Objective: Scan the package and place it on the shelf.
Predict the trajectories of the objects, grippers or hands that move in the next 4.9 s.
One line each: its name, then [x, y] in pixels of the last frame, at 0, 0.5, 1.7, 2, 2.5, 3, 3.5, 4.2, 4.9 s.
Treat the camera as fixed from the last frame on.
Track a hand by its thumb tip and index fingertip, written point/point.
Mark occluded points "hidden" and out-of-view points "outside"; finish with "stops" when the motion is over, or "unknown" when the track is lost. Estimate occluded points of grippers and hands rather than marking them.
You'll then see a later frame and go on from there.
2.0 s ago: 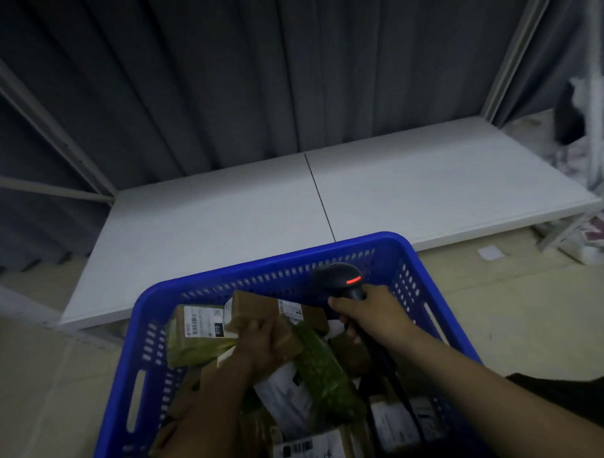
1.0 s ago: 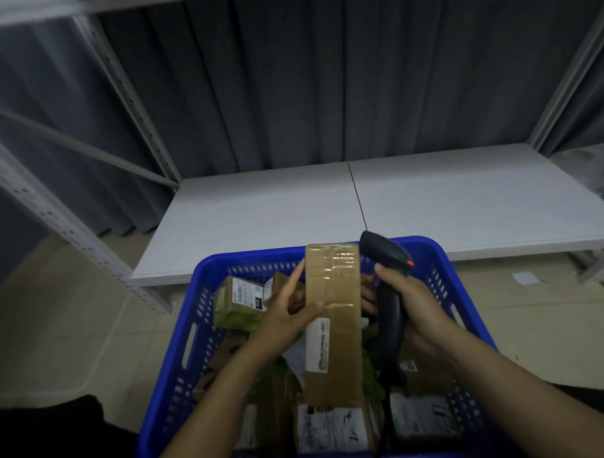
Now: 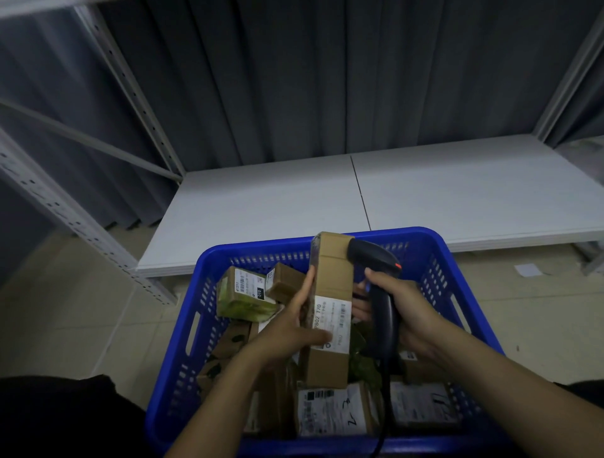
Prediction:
black barcode scanner: [379, 271] [378, 270] [337, 309] [356, 263] [570, 73] outside outside outside outside
long taped cardboard box: [329, 310] [320, 292] [258, 292] [281, 255] [488, 35] outside outside outside outside
left hand: [330, 338]/[311, 265] [326, 316]/[299, 264] [254, 302]/[239, 265] [272, 266]/[258, 238] [481, 52]/[459, 12] outside outside outside outside
right hand: [360, 276]/[357, 285] [360, 271]/[350, 272] [336, 329]/[345, 321] [345, 281]/[348, 278] [523, 80]/[524, 69] outside outside outside outside

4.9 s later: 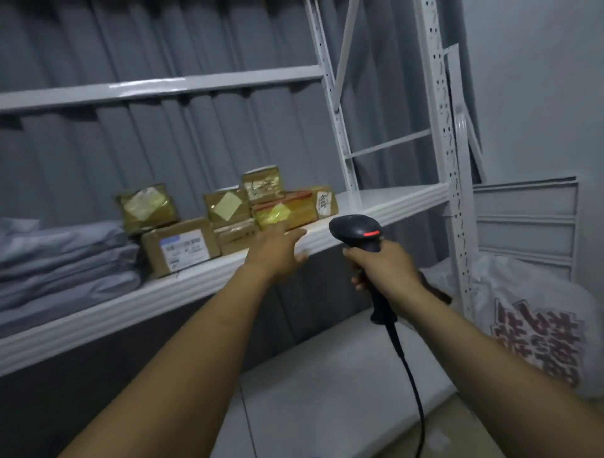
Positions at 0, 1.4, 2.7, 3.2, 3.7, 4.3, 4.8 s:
black barcode scanner: [363, 240] outside outside outside outside [196, 323] [86, 210]
left hand: [307, 252]/[303, 227] outside outside outside outside [109, 404]/[64, 325] outside
right hand: [346, 250]/[351, 257] outside outside outside outside [160, 349]/[173, 327] [64, 234]/[67, 242]

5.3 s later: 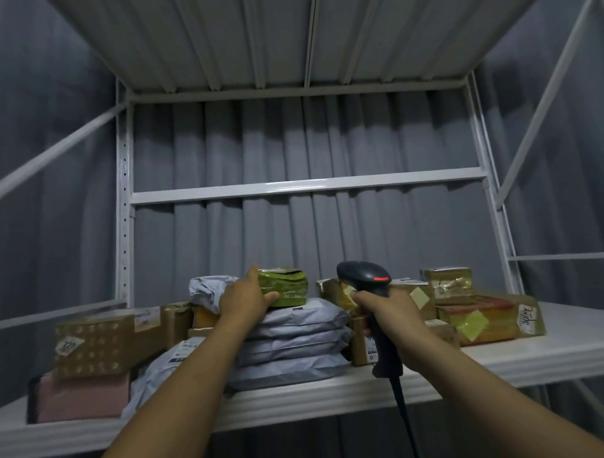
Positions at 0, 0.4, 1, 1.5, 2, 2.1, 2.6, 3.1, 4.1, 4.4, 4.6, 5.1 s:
black barcode scanner: [371, 284] [371, 299] [373, 306] outside outside outside outside outside outside outside outside outside
left hand: [277, 291]/[254, 267] [288, 301]/[279, 287] [295, 298]/[285, 278] outside outside outside outside outside outside outside outside outside
right hand: [351, 295]/[354, 307] [351, 306]/[357, 321] [359, 324]/[361, 332] outside outside outside outside outside outside outside outside outside

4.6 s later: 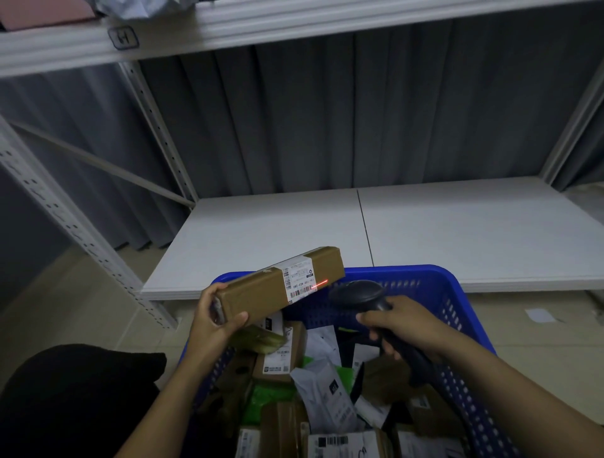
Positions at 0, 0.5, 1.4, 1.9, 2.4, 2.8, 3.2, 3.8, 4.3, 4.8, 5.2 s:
black barcode scanner: [366, 300] [398, 255] outside outside outside outside [199, 157] [332, 314] [338, 307] [356, 299] [344, 305]
long cardboard box with white label: [279, 286] [286, 241] hidden outside outside outside stops
yellow-taped box with 010 label: [261, 335] [261, 335] [261, 335] [261, 335] [261, 335] [261, 335] [261, 335] [255, 323] [265, 324] [306, 314] [290, 307]
left hand: [252, 314]/[231, 286] [233, 266]/[214, 236] unknown
right hand: [356, 315]/[365, 326] [378, 273]/[387, 284] outside outside [4, 8]/[36, 21] outside/[28, 4] [183, 187]/[200, 193] [329, 333]/[341, 335] [331, 320]/[341, 326] [337, 307]/[335, 310] [327, 315]/[324, 315]

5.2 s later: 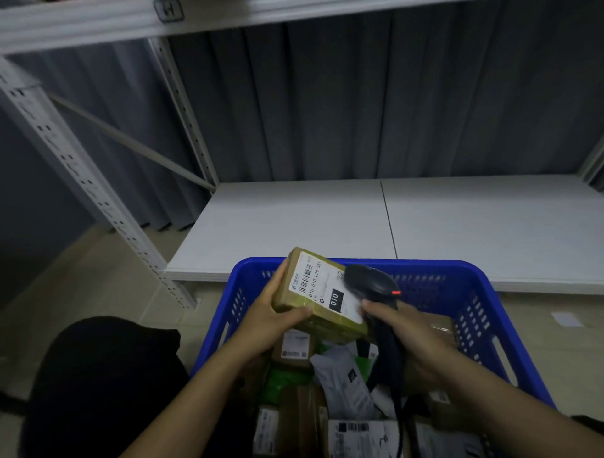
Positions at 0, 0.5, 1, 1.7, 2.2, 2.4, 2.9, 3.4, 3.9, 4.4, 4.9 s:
black barcode scanner: [377, 296] [356, 313] [359, 310] [558, 189] outside outside outside outside outside outside outside
yellow-taped box with 010 label: [321, 295] [284, 318] [288, 316] [483, 139] hidden hidden hidden hidden outside outside outside
left hand: [307, 310]/[286, 259] [271, 327]/[264, 284] [274, 324]/[267, 281] [413, 171]/[377, 136] outside outside unknown
right hand: [361, 305]/[356, 305] [355, 334]/[361, 335] [355, 331]/[364, 332] [513, 200]/[509, 187] outside outside outside outside outside outside outside

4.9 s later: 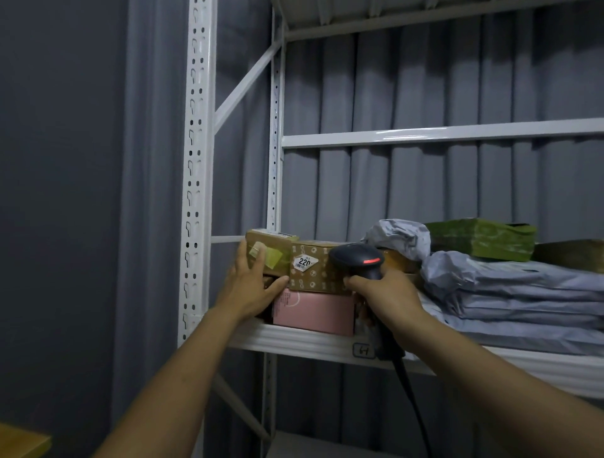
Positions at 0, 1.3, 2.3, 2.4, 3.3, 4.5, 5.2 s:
black barcode scanner: [362, 264] outside outside outside outside outside outside
yellow-taped box with 010 label: [270, 252] [271, 266] stops
left hand: [286, 276]/[261, 242] outside outside outside outside outside outside
right hand: [346, 279]/[353, 286] outside outside outside outside outside outside

